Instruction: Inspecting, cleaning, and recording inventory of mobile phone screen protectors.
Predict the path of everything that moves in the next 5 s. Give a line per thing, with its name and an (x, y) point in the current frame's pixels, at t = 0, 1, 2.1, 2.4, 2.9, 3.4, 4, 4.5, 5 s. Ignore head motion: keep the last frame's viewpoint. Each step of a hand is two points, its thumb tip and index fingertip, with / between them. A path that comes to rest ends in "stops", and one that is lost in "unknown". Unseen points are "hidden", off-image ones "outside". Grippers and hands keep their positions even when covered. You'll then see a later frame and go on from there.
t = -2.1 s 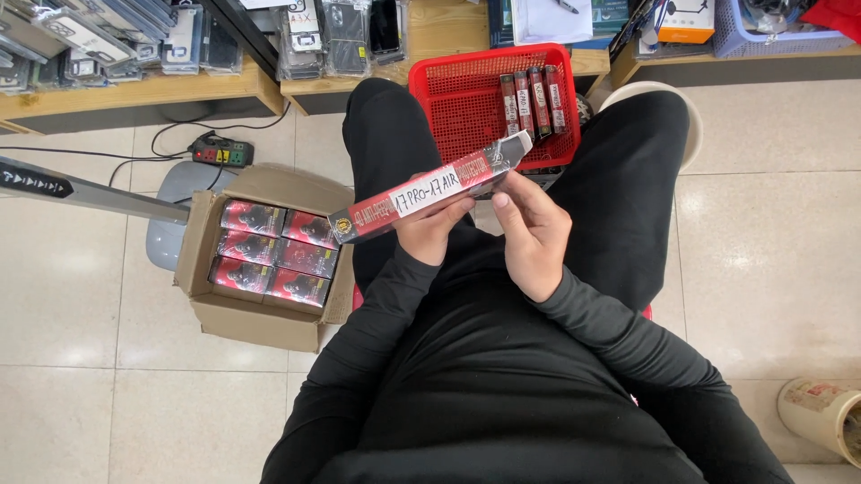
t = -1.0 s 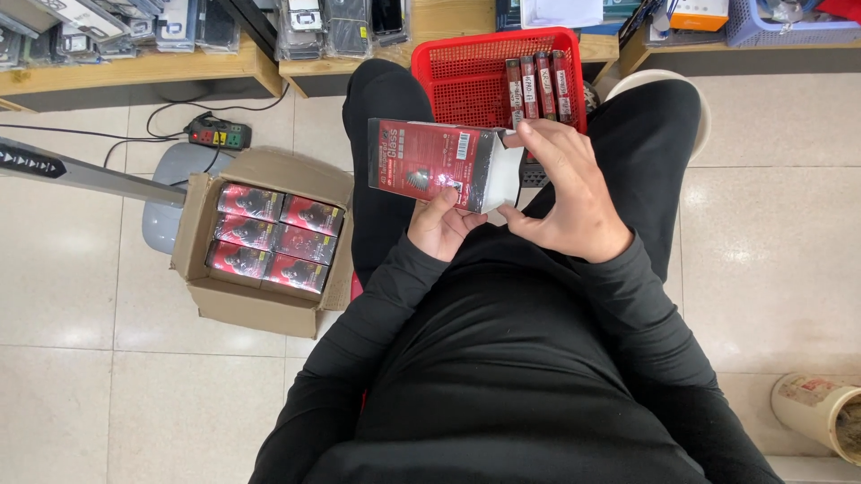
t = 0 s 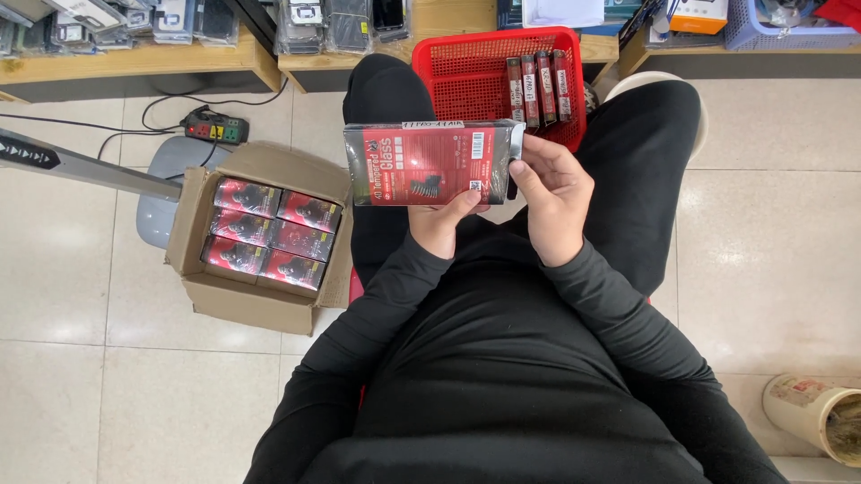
red gorilla screen protector box: (430, 164) (414, 188) (525, 93) (505, 69) outside (483, 12) (481, 20) (481, 11) (480, 10)
left hand: (482, 192)/(453, 155) (480, 229)/(426, 139) (479, 140)/(458, 93) (489, 114)/(479, 78) (511, 21)/outside (480, 43)/(468, 41) (479, 49)/(462, 49) (476, 45)/(461, 42) (473, 42)/(462, 40)
right hand: (510, 161)/(522, 132) (497, 183)/(495, 170) (499, 185)/(494, 166) (502, 139)/(486, 130) (516, 26)/(512, 26) outside outside (601, 6)/(603, 6) outside

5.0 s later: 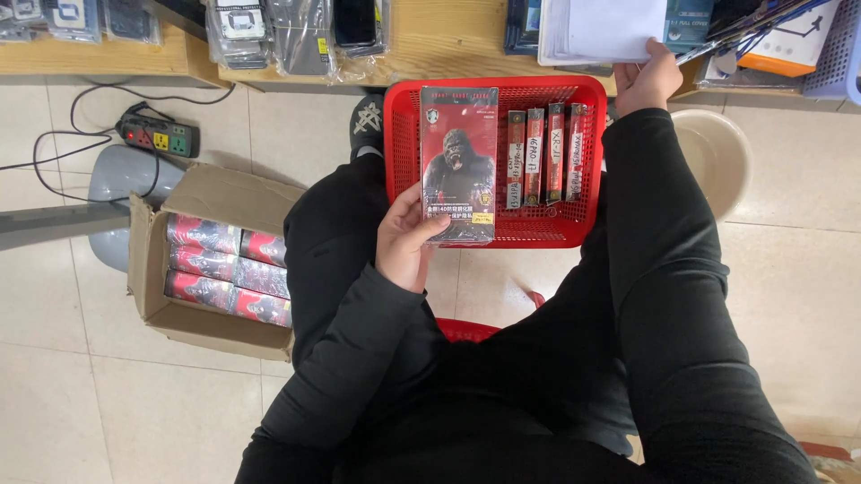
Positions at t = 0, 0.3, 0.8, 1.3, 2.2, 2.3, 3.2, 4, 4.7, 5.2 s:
red gorilla screen protector box: (459, 164) (453, 166) (520, 154) (519, 182) (513, 280) stops
open lined notebook: (603, 27) (608, 6) (640, 79) (583, 119) (390, 261) (390, 276) (452, 354) (462, 391) (474, 383) (476, 425)
clear and black ballpoint pen: (691, 54) (703, 54) (773, 221) (750, 306) outside outside hidden hidden outside outside
left hand: (446, 215)/(436, 181) (444, 215)/(430, 181) (516, 188)/(489, 169) (517, 183)/(515, 170) (358, 406)/(330, 338) (379, 415)/(331, 360) outside/(395, 465) outside outside outside
right hand: (652, 43)/(654, 47) (650, 41)/(662, 42) (697, 185)/(711, 219) (679, 260)/(693, 296) outside outside outside outside outside outside

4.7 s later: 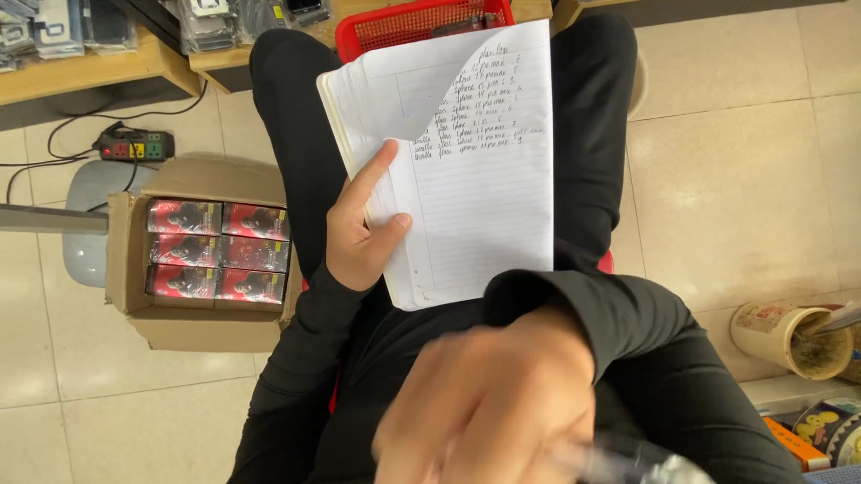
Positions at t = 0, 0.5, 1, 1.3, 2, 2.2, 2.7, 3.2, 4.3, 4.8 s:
open lined notebook: (444, 164) (445, 194) (419, 204) (379, 182) (454, 222) (470, 233) (478, 237) stops
clear and black ballpoint pen: (626, 467) (615, 169) (683, 154) (701, 150) (714, 309) (565, 309) (553, 299) (533, 314) (524, 315) (519, 315)
left hand: (403, 214)/(389, 147) (408, 223)/(384, 168) (382, 217)/(343, 145) (343, 203)/(301, 143) (417, 249)/(372, 174) (425, 260)/(384, 186) (438, 262)/(403, 195) (437, 261)/(409, 199) (438, 265)/(400, 197) (438, 265)/(401, 200)
right hand: (522, 285)/(491, 298) (566, 154)/(538, 168) (743, 151)/(751, 160) (697, 154)/(695, 176) (791, 438)/(626, 307) (594, 318)/(478, 277) (510, 319)/(483, 265) (457, 278)/(481, 265) (454, 269)/(474, 272) (450, 267)/(471, 273)

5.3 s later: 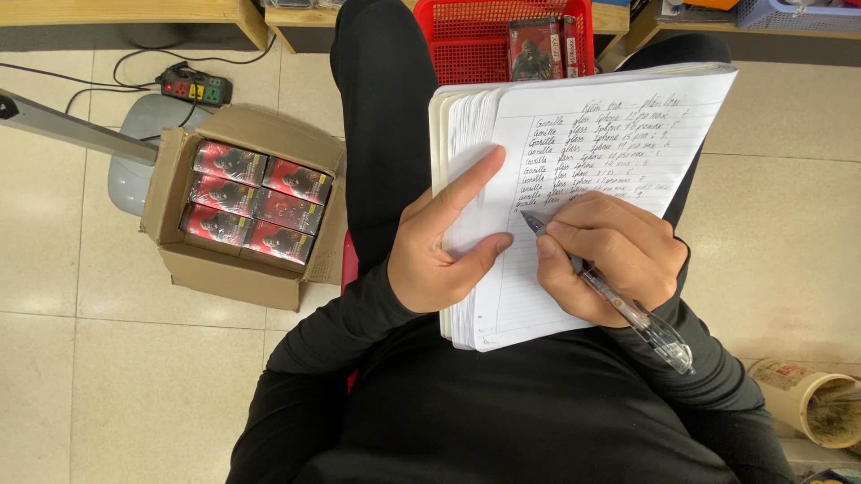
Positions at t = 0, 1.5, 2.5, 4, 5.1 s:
left hand: (511, 234)/(495, 158) (508, 233)/(495, 157) (509, 234)/(493, 159) (508, 231)/(491, 156) (499, 227)/(480, 150)
right hand: (539, 233)/(560, 242) (544, 226)/(565, 241) (548, 226)/(574, 243) (550, 227)/(567, 242) (559, 221)/(574, 237)

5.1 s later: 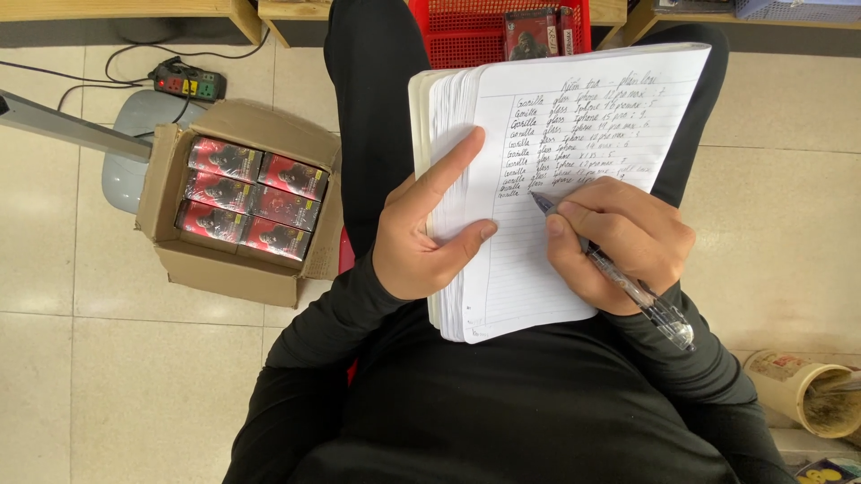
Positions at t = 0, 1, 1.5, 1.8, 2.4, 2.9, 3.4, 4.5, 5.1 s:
clear and black ballpoint pen: (612, 270) (614, 274) (612, 276) (615, 277) (639, 268) stops
right hand: (554, 211)/(569, 227) (557, 209)/(573, 231) (553, 208)/(573, 234) (559, 207)/(586, 235) (572, 210)/(597, 221) (575, 203)/(589, 221) (570, 205)/(585, 226) (578, 199)/(593, 222) (582, 200)/(600, 225)

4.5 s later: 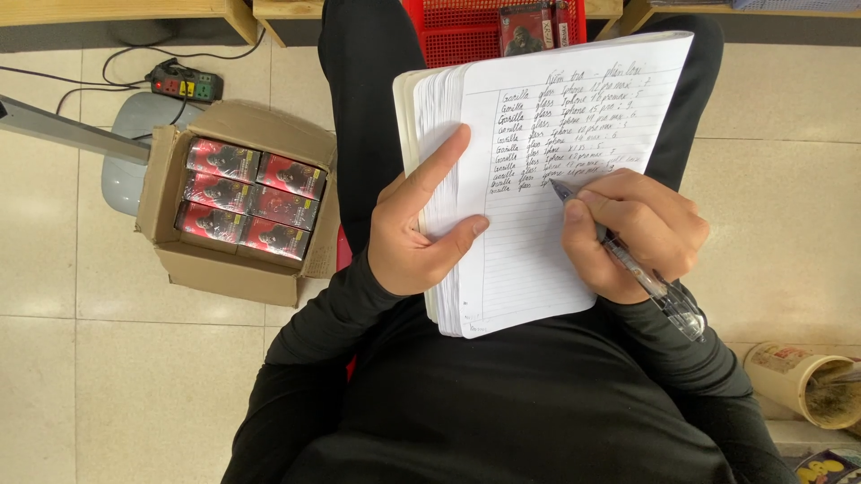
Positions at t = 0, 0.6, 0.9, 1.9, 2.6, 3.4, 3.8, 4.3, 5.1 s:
open lined notebook: (530, 183) (530, 183) (530, 182) (463, 159) (426, 170) (480, 173) (484, 178) stops
clear and black ballpoint pen: (628, 261) (630, 264) (630, 265) (626, 267) (543, 289) (597, 259) (604, 256) stops
left hand: (486, 215)/(459, 138) (484, 214)/(460, 136) (485, 213)/(459, 138) (427, 183)/(380, 96) (392, 207)/(339, 128) (439, 219)/(394, 139) (445, 216)/(403, 141) stops
right hand: (574, 193)/(590, 217) (578, 195)/(597, 220) (581, 196)/(598, 224) (568, 214)/(582, 226) (483, 246)/(501, 246) (538, 198)/(555, 215) (550, 195)/(566, 212) (558, 188)/(572, 211) (554, 194)/(570, 216)

